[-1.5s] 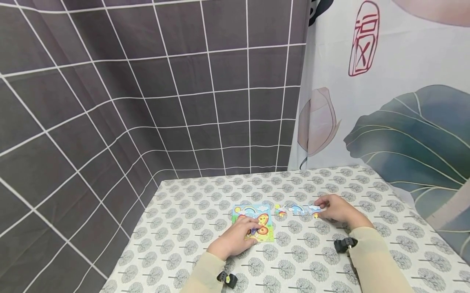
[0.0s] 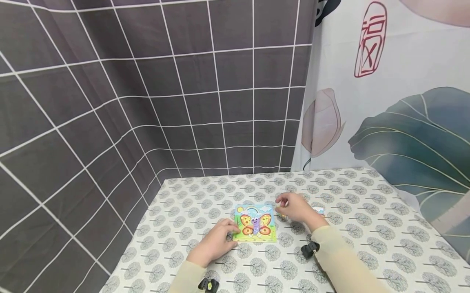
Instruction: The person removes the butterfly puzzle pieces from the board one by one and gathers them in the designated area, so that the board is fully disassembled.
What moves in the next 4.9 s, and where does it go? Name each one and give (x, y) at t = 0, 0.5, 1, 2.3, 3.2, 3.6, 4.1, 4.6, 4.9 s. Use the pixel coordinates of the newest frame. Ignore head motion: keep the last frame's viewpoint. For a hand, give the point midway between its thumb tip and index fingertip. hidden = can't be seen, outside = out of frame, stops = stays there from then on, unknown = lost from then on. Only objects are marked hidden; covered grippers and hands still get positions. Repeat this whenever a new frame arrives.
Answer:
puzzle piece with yellow left wing and greenery: (243, 219) (243, 219) (243, 219) (243, 219) (242, 219) (243, 219) (244, 219) (248, 219) (255, 220)
right hand: (279, 208) (262, 215) (252, 222) (248, 224) (250, 222) (250, 221) (251, 221) (258, 220) (264, 221)

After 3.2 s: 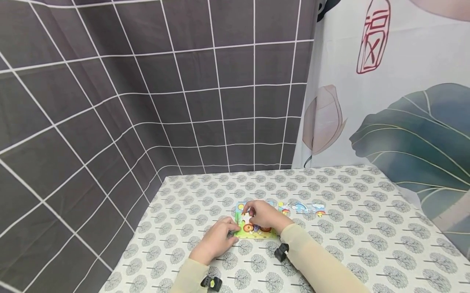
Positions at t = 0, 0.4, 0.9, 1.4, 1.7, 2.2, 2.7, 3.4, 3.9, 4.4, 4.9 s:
puzzle piece with yellow left wing and greenery: (243, 216) (244, 216) (244, 217) (249, 216) (256, 217) (268, 218) (279, 219) (287, 221) stops
right hand: (250, 219) (250, 218) (251, 218) (258, 217) (265, 218) (275, 219) (286, 220) (296, 222) stops

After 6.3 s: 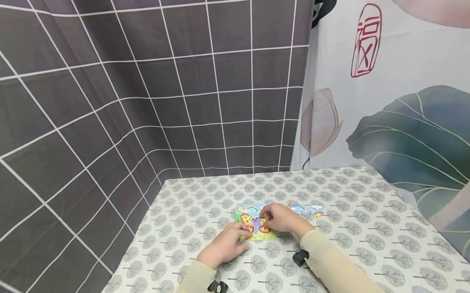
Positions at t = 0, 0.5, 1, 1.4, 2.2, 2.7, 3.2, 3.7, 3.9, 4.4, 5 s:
puzzle piece with purple butterfly face: (255, 221) (255, 221) (255, 221) (255, 221) (255, 220) (255, 219) (255, 218) (255, 218) (256, 218) (261, 217) (275, 218)
right hand: (265, 223) (260, 221) (258, 219) (257, 220) (257, 219) (257, 218) (259, 215) (260, 215) (261, 215) (267, 215) (281, 216)

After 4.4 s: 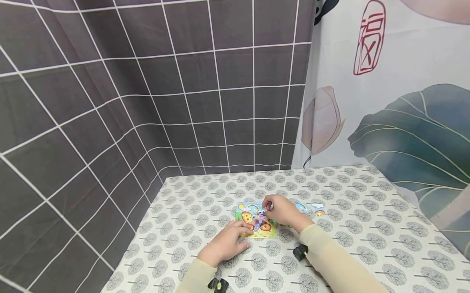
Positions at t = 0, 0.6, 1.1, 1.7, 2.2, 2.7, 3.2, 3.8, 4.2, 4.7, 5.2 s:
puzzle piece with purple butterfly face: (262, 216) (276, 217) (286, 218) (299, 220) (304, 222) (304, 223) stops
left hand: (255, 240) (255, 241) (255, 240) (255, 240) (255, 240) (255, 240) (254, 240) (255, 240) (261, 240) (266, 243) (267, 244)
right hand: (268, 213) (282, 215) (294, 217) (307, 220) (313, 223) (312, 224) (312, 222) (303, 220) (288, 219) (273, 218) (272, 220)

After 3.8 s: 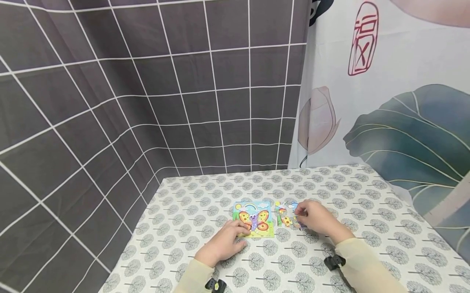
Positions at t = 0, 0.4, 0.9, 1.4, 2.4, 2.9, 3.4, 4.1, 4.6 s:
puzzle piece with yellow right wing: (265, 216) (265, 216) (265, 216) (265, 216) (263, 215) (263, 214) (265, 214) (278, 212) (291, 213)
left hand: (252, 240) (258, 239) (264, 243) stops
right hand: (300, 219) (285, 218) (270, 218) (269, 220) (269, 216) (269, 213) (271, 212) (284, 211) (298, 212)

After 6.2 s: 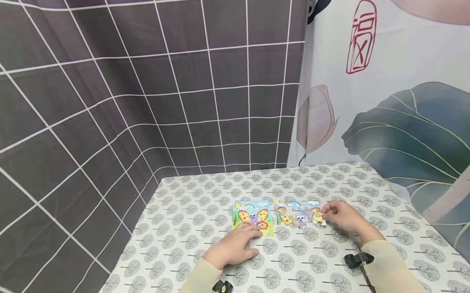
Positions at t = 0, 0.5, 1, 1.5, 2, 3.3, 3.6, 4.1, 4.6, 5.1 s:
right hand: (327, 217) (327, 219) (327, 219) (324, 218) (305, 217) (247, 225) (244, 227) (241, 230) (242, 229) (246, 229)

